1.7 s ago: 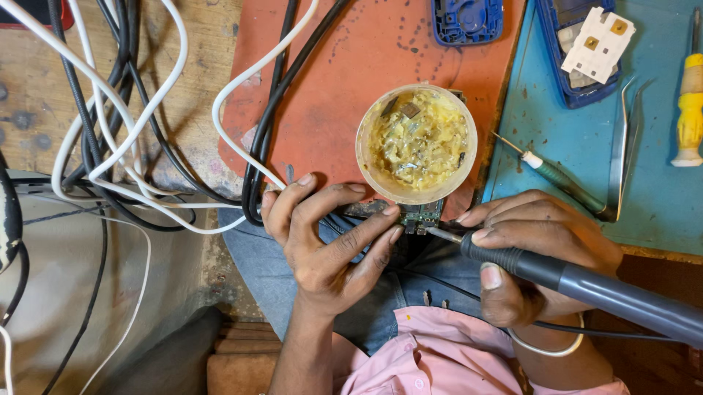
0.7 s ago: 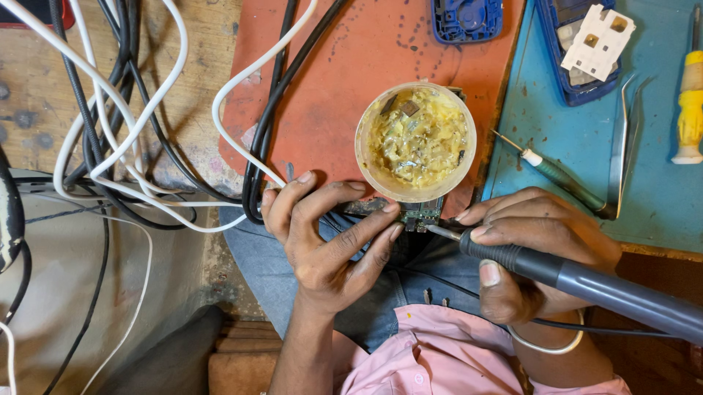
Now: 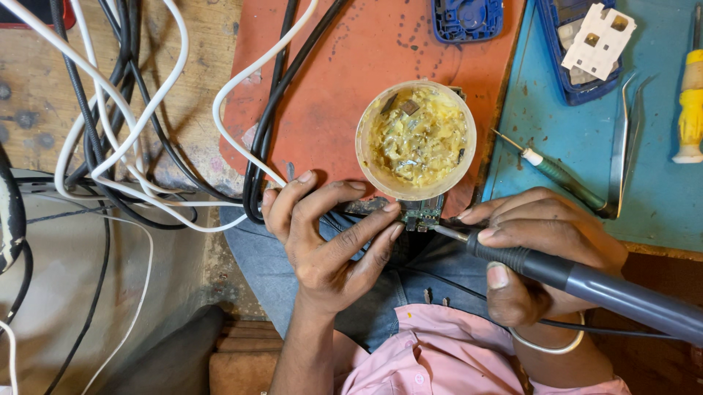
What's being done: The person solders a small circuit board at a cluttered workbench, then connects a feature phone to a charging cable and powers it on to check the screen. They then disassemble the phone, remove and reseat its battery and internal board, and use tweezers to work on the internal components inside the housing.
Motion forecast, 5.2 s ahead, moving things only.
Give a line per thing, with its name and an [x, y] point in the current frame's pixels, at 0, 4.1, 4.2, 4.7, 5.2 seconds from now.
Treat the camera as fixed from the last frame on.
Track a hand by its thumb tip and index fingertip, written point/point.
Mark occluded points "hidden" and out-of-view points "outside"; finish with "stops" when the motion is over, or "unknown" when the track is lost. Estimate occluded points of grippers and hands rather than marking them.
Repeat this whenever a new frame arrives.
phone circuit board with screen: [422, 213] [436, 234] stops
right hand: [498, 257]/[498, 227] [655, 249]/outside [655, 249]/outside [657, 238]/outside [653, 241]/[699, 178]

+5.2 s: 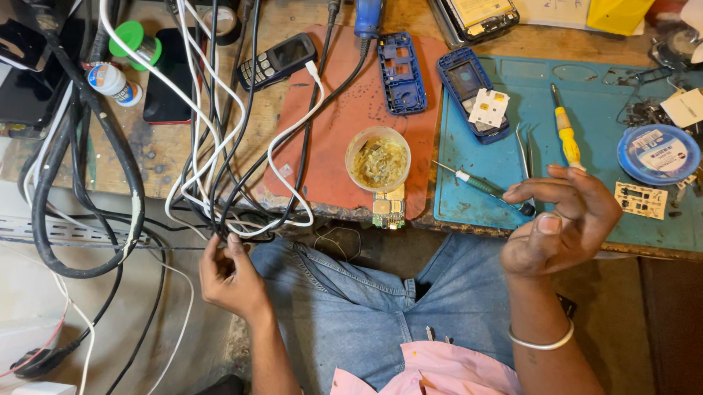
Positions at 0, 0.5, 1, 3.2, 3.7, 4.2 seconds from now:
round tub of yellow flux: [378, 159] [378, 159] [349, 121] [342, 129] stops
white charging cable: [279, 138] [279, 138] [279, 138] [305, 137] [312, 160] [319, 186]
left hand: [233, 236]/[218, 236] [372, 253]/[333, 251] [400, 260]/[347, 245] unknown
right hand: [550, 217]/[574, 177] [386, 194]/[427, 119] [354, 142]/[354, 82] [308, 51]/[339, 37] unknown

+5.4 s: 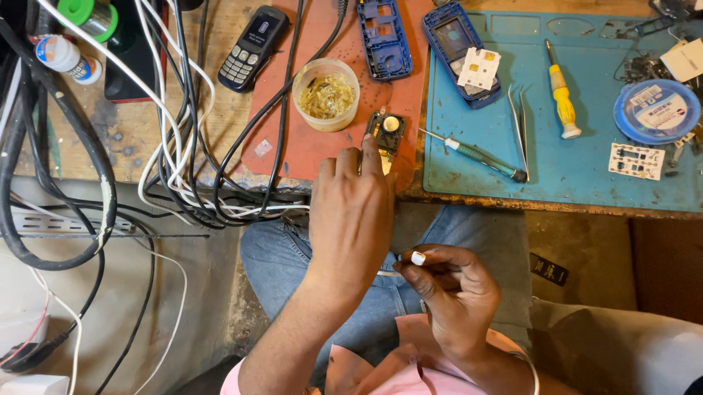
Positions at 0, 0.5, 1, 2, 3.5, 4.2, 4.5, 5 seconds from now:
phone circuit board with screen: [384, 143] [363, 148] [314, 171] [297, 191] [286, 193] [351, 131] [326, 150] [319, 122]
white charging cable: [395, 272] [371, 276] [371, 284] [370, 285] [370, 288] [397, 292] [394, 297] [395, 262]
left hand: [384, 183]/[362, 135] [345, 170]/[346, 132] [307, 193]/[314, 148] [312, 225]/[305, 157] [312, 241]/[291, 155] [330, 199]/[363, 164] [335, 213]/[370, 160] [331, 170]/[341, 136]
right hand: [414, 273]/[427, 257] [416, 256]/[428, 242] [381, 246]/[394, 221] [388, 250]/[401, 223] [383, 261]/[399, 233] [411, 229]/[390, 226] [403, 230]/[382, 240] [456, 135]/[478, 111]

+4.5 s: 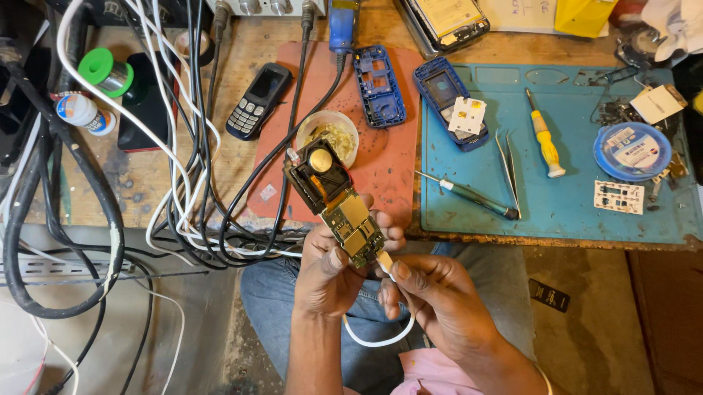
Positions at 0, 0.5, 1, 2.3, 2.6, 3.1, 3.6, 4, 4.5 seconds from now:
phone circuit board with screen: [333, 203] [330, 171] [330, 172] [332, 174] [387, 170] [375, 161] [358, 162] [354, 165] [344, 166]
white charging cable: [398, 336] [398, 300] [395, 299] [396, 299] [387, 299] [380, 289] [380, 283] [379, 276] [380, 269]
blue phone front housing: [447, 97] [447, 97] [444, 90] [443, 90] [443, 89] [436, 88] [428, 85] [419, 74] [380, 81]
white keypad membrane: [468, 115] [468, 115] [469, 111] [468, 107] [461, 111] [455, 105] [446, 105] [434, 92] [398, 101]
left hand: [339, 255]/[370, 201] [334, 212]/[342, 177] [336, 212]/[336, 175] [336, 214]/[332, 177] [392, 213]/[354, 172] [385, 202]/[353, 167] [365, 205]/[343, 170] [362, 208]/[343, 172] [348, 205]/[339, 175]
right hand: [405, 267]/[383, 277] [450, 177]/[469, 154] [447, 125]/[489, 59] [448, 118]/[488, 51] [464, 111]/[487, 52] [443, 119]/[481, 52] [426, 123]/[463, 43] [412, 108]/[452, 28] [434, 92]/[440, 48]

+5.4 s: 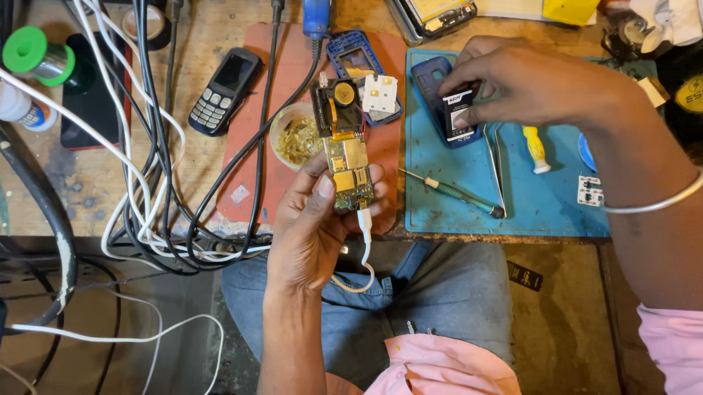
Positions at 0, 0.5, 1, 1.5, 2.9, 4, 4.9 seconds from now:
phone circuit board with screen: [344, 145] [344, 141] [323, 159] [359, 166] [368, 153] [377, 167] [377, 193]
white charging cable: [368, 269] [370, 267] [358, 285] [363, 292] [376, 286] [387, 284] [389, 317]
black phone battery: [459, 112] [454, 118] [385, 199] [398, 158] [372, 177] [383, 195] [388, 212]
left hand: [326, 179]/[343, 150] [326, 178]/[341, 145] [303, 196]/[323, 164] [328, 195]/[355, 165] [340, 195]/[368, 164] [363, 212]/[372, 176] [371, 221]/[380, 176]
right hand: [464, 126]/[443, 93] [464, 136]/[456, 113] [410, 231]/[399, 194] [411, 197]/[415, 153] [402, 210]/[393, 173] [403, 232]/[401, 167] [403, 268]/[423, 179]

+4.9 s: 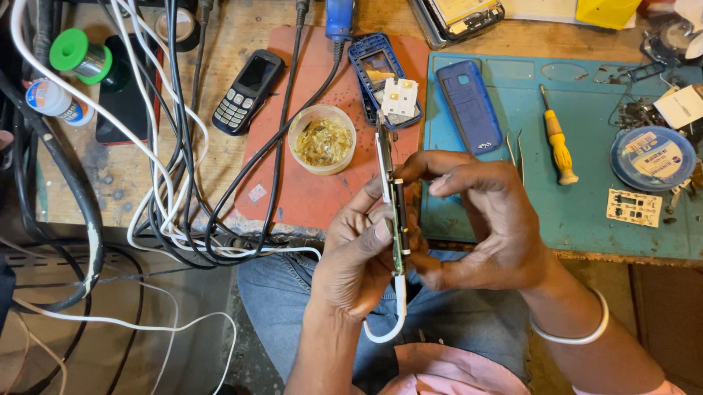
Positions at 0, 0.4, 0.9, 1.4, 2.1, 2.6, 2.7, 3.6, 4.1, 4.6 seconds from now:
phone circuit board with screen: [392, 197] [370, 183] [374, 177] [375, 174] [382, 175] [373, 181] stops
white charging cable: [399, 324] [397, 282] [398, 276] [394, 273] [400, 272] [395, 278] stops
left hand: [385, 225]/[397, 180] [378, 214]/[358, 176] [378, 215]/[358, 173] [315, 191]/[339, 194] [313, 194]/[340, 213] [355, 201]/[354, 173] [358, 205]/[357, 178] [374, 220]/[357, 180] stops
right hand: [414, 275]/[438, 185] [408, 221]/[397, 197] [399, 209]/[390, 198] [393, 204]/[385, 193] [401, 200]/[390, 191] [393, 207]/[383, 196] [394, 208]/[385, 198] [393, 207]/[381, 198] stops

